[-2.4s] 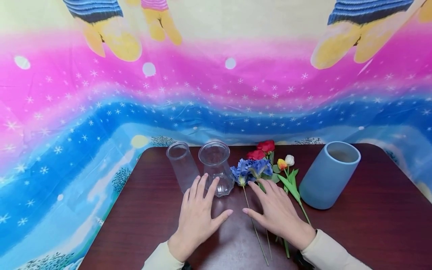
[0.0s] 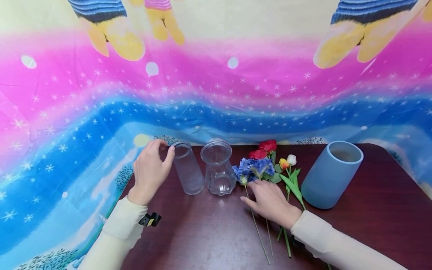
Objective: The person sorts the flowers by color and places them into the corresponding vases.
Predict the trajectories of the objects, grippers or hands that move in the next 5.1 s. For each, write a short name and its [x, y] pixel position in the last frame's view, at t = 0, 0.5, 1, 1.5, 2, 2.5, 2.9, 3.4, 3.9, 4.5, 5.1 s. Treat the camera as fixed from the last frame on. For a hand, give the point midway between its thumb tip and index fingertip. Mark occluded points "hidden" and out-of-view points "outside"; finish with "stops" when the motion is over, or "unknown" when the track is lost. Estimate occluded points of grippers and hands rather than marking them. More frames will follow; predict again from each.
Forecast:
blue artificial iris: [243, 175] [243, 175] [243, 175] [243, 175] [243, 174] [241, 171] [242, 166] [247, 155] [259, 141] [279, 130] [286, 117]
right hand: [247, 194] [246, 195] [248, 198] [250, 200] [252, 200] [254, 195] [254, 190] [257, 183] [258, 171] [265, 157] [264, 144]

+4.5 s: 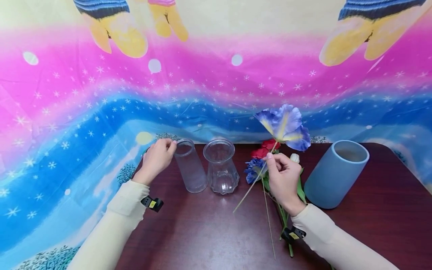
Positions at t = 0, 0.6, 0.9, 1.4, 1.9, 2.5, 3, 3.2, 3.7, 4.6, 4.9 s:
blue artificial iris: [283, 128] [290, 115] [288, 108] [290, 99] [292, 88] [275, 77] [252, 70] [240, 70] [212, 84] [192, 99] [187, 103]
right hand: [269, 156] [268, 143] [264, 137] [264, 129] [260, 119] [244, 109] [228, 104] [222, 104] [203, 115] [190, 126] [185, 130]

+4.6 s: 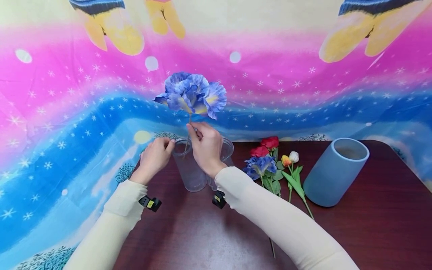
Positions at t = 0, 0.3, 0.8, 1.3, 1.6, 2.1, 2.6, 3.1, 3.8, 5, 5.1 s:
blue artificial iris: [190, 97] [184, 102] [179, 109] [177, 120] [173, 131] [168, 131] stops
right hand: [188, 124] [183, 129] [180, 136] [181, 143] [182, 146] [183, 144] [191, 142] [208, 147] [230, 161] [260, 180] [261, 181]

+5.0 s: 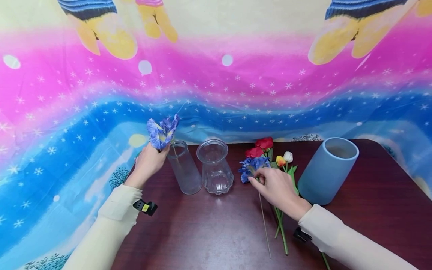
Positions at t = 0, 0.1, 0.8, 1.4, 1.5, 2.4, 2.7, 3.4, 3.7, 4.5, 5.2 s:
blue artificial iris: [254, 168] [254, 168] [254, 168] [254, 168] [254, 168] [254, 168] [254, 168] [251, 170] [251, 169] [250, 159] [257, 142]
right hand: [254, 181] [255, 181] [262, 195] [265, 206] [265, 207] [267, 210] [267, 210] [269, 209] [268, 208] [266, 204] [260, 191]

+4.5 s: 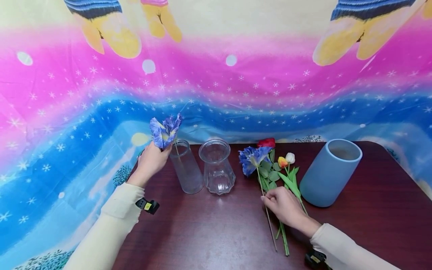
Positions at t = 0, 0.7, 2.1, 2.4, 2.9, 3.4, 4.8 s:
blue artificial iris: [254, 160] [262, 144] [302, 123] [307, 117] [311, 109] [303, 99] [249, 77]
right hand: [268, 204] [262, 192] [268, 167] [265, 161] [262, 151] [249, 142] [212, 124]

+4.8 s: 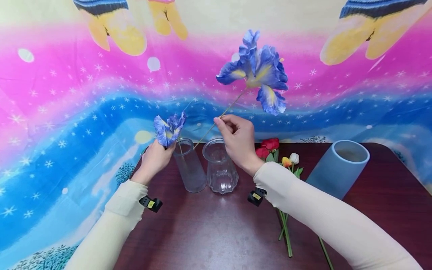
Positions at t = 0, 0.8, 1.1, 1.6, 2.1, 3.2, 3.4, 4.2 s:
blue artificial iris: [255, 76] [223, 79] [212, 84] [199, 91] [189, 96] [193, 129] stops
right hand: [217, 122] [200, 124] [195, 129] [190, 136] [188, 142] [193, 152] [193, 159] [196, 174]

